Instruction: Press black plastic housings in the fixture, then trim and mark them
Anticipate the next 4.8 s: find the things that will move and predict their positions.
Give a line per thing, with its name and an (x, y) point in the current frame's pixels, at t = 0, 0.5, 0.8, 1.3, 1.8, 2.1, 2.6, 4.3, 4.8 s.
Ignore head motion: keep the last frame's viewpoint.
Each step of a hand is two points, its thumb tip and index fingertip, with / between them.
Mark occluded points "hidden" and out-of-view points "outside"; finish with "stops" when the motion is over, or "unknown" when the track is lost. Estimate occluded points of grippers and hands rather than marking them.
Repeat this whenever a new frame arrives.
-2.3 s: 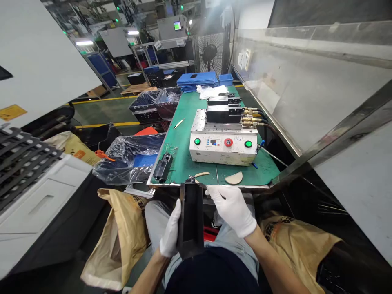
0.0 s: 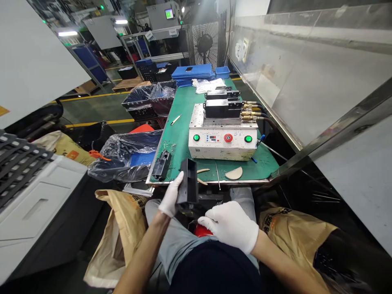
black plastic housing: (184, 176) (178, 164) stops
black plastic housing: (162, 165) (159, 160) (157, 157) (149, 180) (152, 181) (150, 184) (165, 190) (192, 208) (189, 207)
trimming knife: (197, 219) (213, 207) (208, 195) (173, 206) (178, 206) (181, 204) (192, 207) (191, 188) (196, 188)
right hand: (201, 218)/(213, 225) (219, 209)/(213, 208) (212, 199)/(207, 200) (179, 207)/(175, 211) (185, 208)/(181, 217) (187, 206)/(183, 213) (195, 206)/(197, 210) (196, 192)/(191, 203) (199, 190)/(193, 201)

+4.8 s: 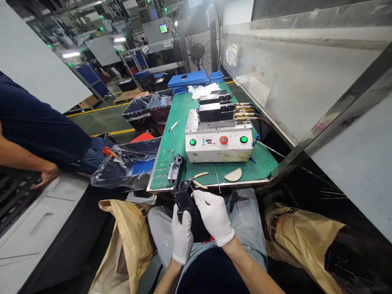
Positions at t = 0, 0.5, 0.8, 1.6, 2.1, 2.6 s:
black plastic housing: (188, 211) (185, 210) (190, 217) (188, 213) (182, 203) (151, 168)
trimming knife: (192, 191) (203, 187) (190, 184) (186, 198) (182, 222) (201, 226)
right hand: (196, 193)/(191, 205) (205, 191)/(198, 197) (194, 182)/(202, 197) (189, 196)/(201, 206) (185, 218)/(200, 227) (201, 221)/(213, 230)

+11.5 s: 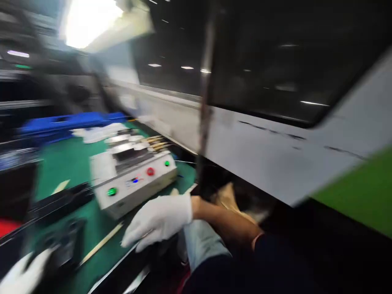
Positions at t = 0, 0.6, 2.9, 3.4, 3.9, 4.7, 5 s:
black plastic housing: hidden hidden hidden hidden (197, 230) (136, 149) (130, 146)

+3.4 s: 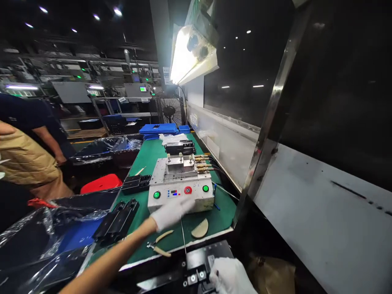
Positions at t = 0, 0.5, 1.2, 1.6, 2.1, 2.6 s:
black plastic housing: hidden outside (180, 166) (179, 160) (179, 165) (187, 163)

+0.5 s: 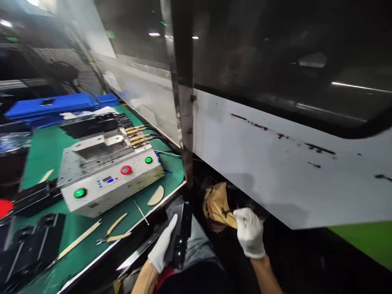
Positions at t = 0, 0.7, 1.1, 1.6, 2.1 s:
black plastic housing: (92, 126) (92, 126) (92, 126) (92, 126) (102, 118)
black plastic housing: (179, 234) (105, 145) (105, 139) (110, 146) (120, 140)
left hand: (178, 215)/(186, 229) (39, 144)/(51, 138) (76, 128)/(84, 129) (77, 133)/(78, 136) (96, 114)/(101, 120)
right hand: (237, 215)/(233, 215) (113, 154)/(99, 131) (107, 141)/(90, 125) (104, 145)/(95, 130) (100, 116)/(103, 117)

